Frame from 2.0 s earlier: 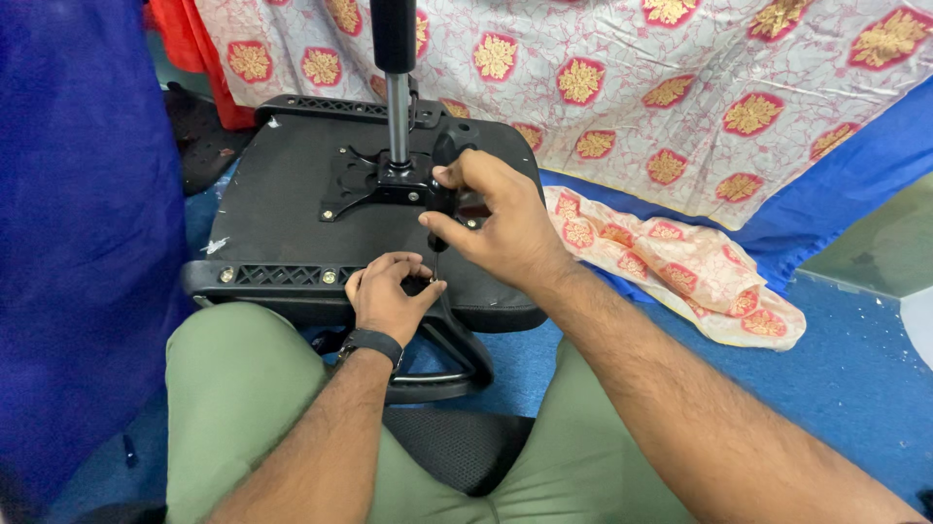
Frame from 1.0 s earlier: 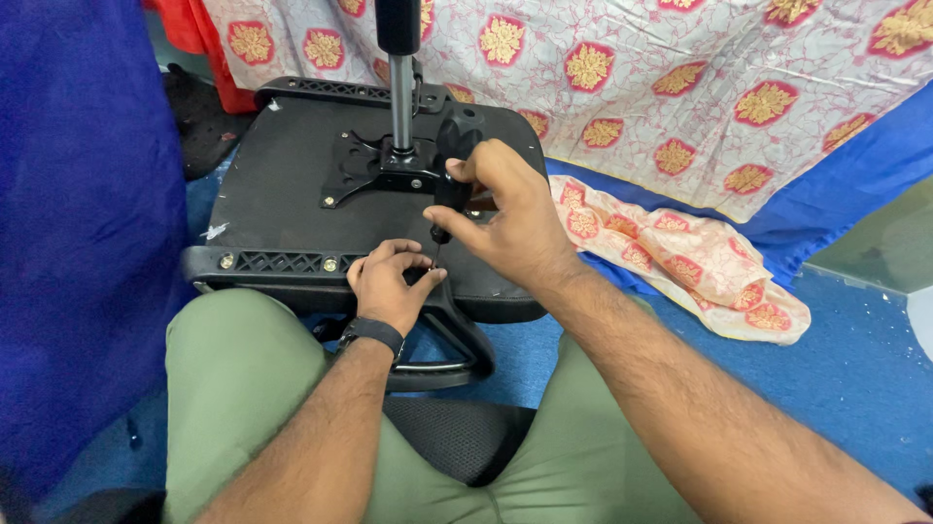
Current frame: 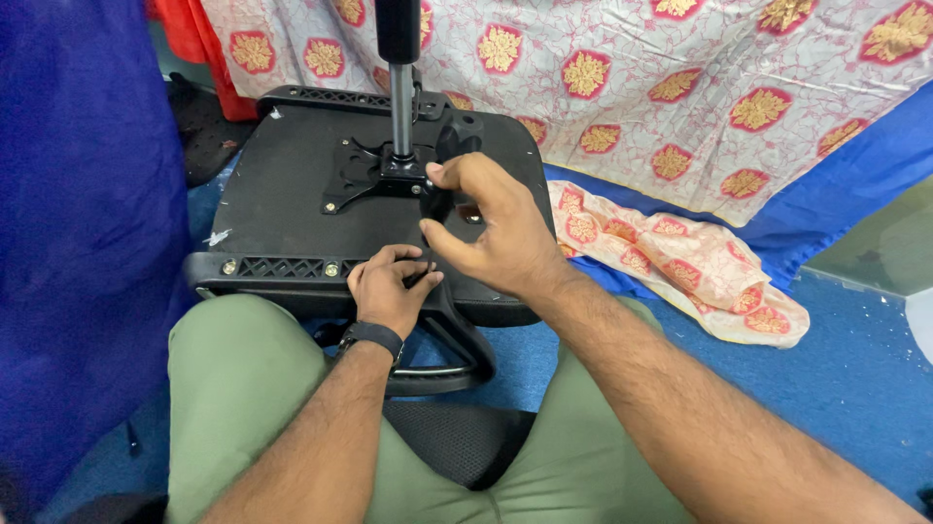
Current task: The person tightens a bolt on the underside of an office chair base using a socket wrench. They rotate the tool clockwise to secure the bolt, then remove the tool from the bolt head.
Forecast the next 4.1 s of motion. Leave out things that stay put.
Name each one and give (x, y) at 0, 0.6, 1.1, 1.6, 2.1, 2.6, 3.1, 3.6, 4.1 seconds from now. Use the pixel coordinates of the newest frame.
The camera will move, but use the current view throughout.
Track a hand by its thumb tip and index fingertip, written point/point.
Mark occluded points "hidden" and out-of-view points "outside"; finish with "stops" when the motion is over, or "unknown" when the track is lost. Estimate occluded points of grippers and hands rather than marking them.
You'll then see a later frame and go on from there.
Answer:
right hand: (432, 226)/(441, 181) (423, 225)/(437, 186) (424, 222)/(446, 189) (420, 229)/(445, 193) (420, 223)/(442, 192) (426, 220)/(442, 184) (424, 220)/(453, 187) (427, 216)/(469, 189) (424, 216)/(455, 192)

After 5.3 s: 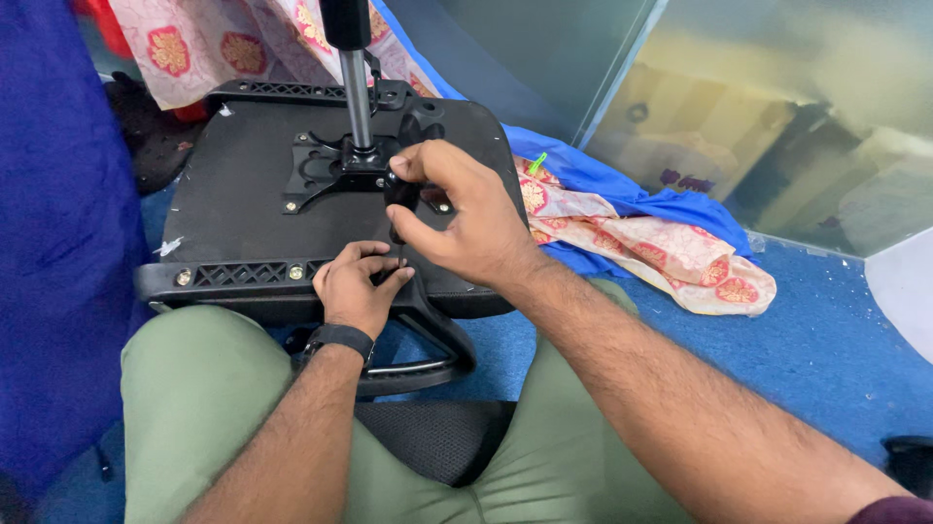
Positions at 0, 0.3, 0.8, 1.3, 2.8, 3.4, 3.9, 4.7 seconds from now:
black-handled socket driver: (399, 204) (396, 204) (397, 204) (403, 203) (381, 211) (397, 209) (378, 208) (385, 211)
right hand: (397, 212)/(410, 176) (381, 213)/(405, 181) (382, 213)/(401, 183) (378, 203)/(404, 177) (365, 226)/(385, 193) (376, 205)/(380, 183) (350, 196)/(355, 219) (361, 153)/(352, 176)

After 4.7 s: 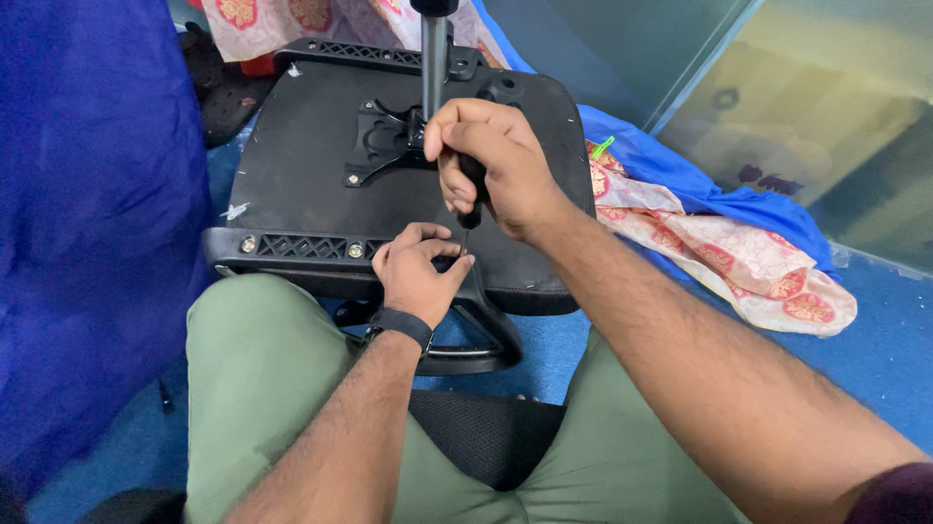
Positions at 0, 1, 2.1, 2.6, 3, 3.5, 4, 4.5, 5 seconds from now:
right hand: (452, 131)/(440, 155) (469, 124)/(451, 140) (469, 205)/(459, 152) (441, 188)/(491, 157) (451, 193)/(499, 167) (455, 187)/(492, 159) (460, 194)/(488, 157) (460, 184)/(488, 150) (464, 182)/(495, 150)

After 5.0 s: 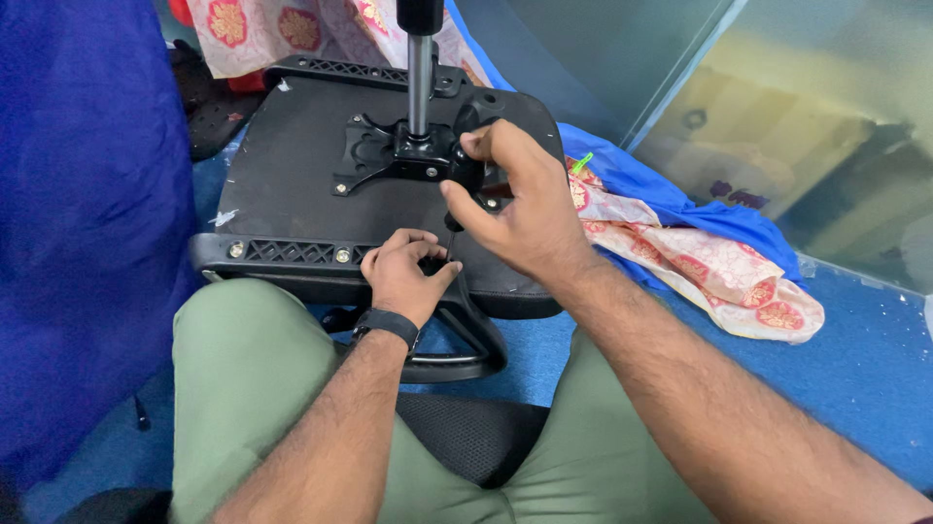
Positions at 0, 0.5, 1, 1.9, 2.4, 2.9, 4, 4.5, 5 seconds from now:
left hand: (458, 270)/(446, 262) (458, 270)/(444, 262) (459, 271)/(446, 263) (459, 271)/(446, 263) (458, 270)/(445, 263) (457, 268)/(447, 261) (466, 267)/(448, 249) (460, 188)/(438, 158) (461, 192)/(421, 142)
right hand: (449, 188)/(478, 158) (428, 192)/(477, 163) (440, 186)/(473, 162) (451, 190)/(473, 156) (444, 193)/(470, 165) (451, 179)/(486, 148) (447, 188)/(497, 164) (440, 188)/(477, 167) (454, 192)/(479, 162)

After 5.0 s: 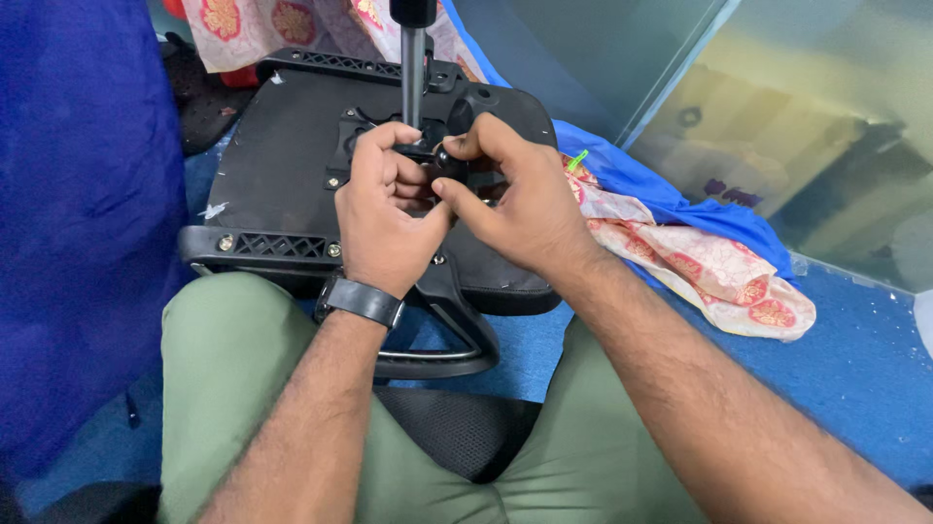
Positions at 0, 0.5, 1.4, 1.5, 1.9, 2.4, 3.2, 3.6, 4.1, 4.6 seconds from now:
black-handled socket driver: (442, 183) (446, 192) (463, 200) (456, 193) (442, 194) (445, 192) (455, 193) (450, 187) (450, 183) (455, 190)
left hand: (453, 188)/(412, 137) (470, 202)/(438, 163) (480, 207)/(454, 185) (468, 201)/(451, 177) (464, 203)/(431, 175) (456, 202)/(433, 192) (470, 210)/(446, 167) (461, 200)/(433, 163) (456, 200)/(422, 147) (464, 203)/(437, 160)
right hand: (445, 187)/(470, 157) (435, 190)/(475, 164) (443, 192)/(492, 175) (457, 193)/(482, 164) (439, 194)/(469, 170) (442, 196)/(466, 165) (437, 183)/(488, 167) (443, 183)/(470, 159) (453, 183)/(468, 151) (435, 190)/(478, 168)

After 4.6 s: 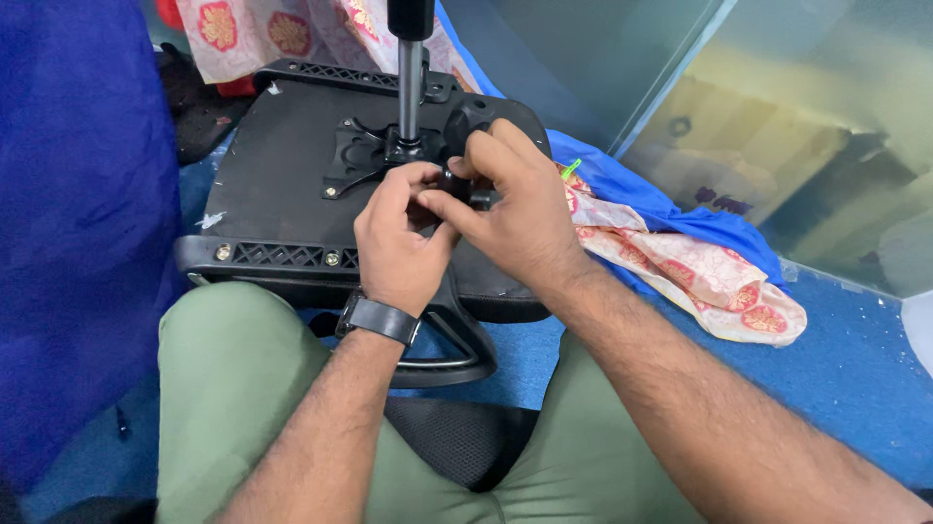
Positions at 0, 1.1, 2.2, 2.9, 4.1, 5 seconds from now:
left hand: (460, 210)/(434, 168) (476, 221)/(443, 169) (459, 200)/(405, 129) (464, 206)/(423, 135) (480, 205)/(453, 161) (461, 200)/(433, 128)
right hand: (433, 197)/(475, 177) (442, 202)/(473, 181) (445, 189)/(461, 157) (449, 191)/(474, 161) (447, 192)/(488, 179) (433, 198)/(481, 179)

